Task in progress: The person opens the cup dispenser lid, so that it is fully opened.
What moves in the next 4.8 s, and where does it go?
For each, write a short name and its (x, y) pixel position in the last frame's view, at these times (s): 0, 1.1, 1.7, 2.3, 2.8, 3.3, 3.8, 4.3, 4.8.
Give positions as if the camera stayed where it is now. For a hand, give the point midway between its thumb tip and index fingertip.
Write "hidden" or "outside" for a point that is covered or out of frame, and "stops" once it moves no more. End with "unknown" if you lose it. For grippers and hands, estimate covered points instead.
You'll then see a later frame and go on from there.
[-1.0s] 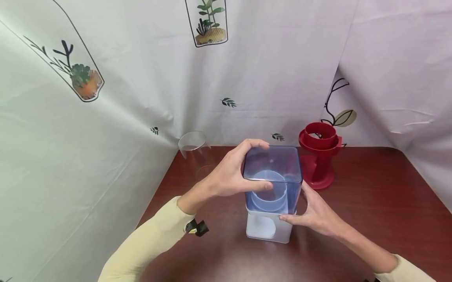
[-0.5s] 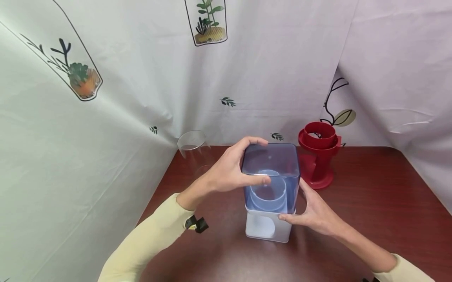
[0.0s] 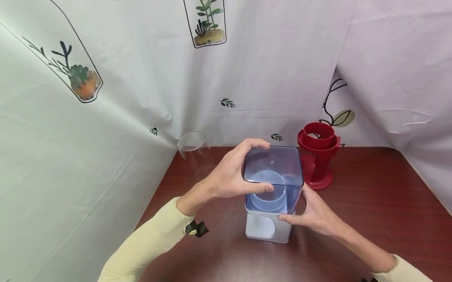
translucent blue square dispenser lid: (273, 179) (261, 142) (256, 143) (255, 150) (256, 157) (256, 161) (256, 165) stops
white cup dispenser base: (269, 208) (278, 207) (290, 205) (304, 201) (317, 200) (334, 198) (347, 195) (358, 191) (367, 187)
left hand: (269, 170) (254, 126) (249, 129) (249, 139) (251, 148) (251, 151) (252, 156) (251, 159) (246, 156)
right hand: (281, 196) (289, 197) (303, 195) (319, 191) (334, 190) (355, 187) (372, 184) (383, 180) (392, 174)

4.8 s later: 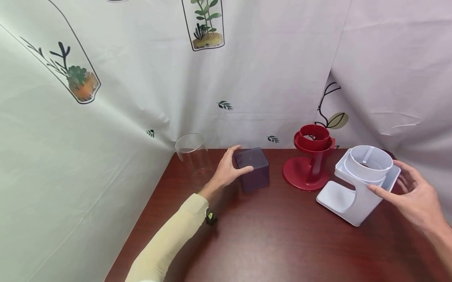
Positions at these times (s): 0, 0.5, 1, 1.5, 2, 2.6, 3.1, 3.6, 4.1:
white cup dispenser base: (361, 186) (366, 182) (373, 177) (378, 176) (379, 181) (373, 181) stops
left hand: (244, 157) (241, 159) (240, 169) (235, 176) (235, 177) (233, 177) (229, 176) (222, 177) (218, 177)
right hand: (384, 174) (389, 169) (397, 167) (404, 165) (405, 170) (398, 170) (399, 169) stops

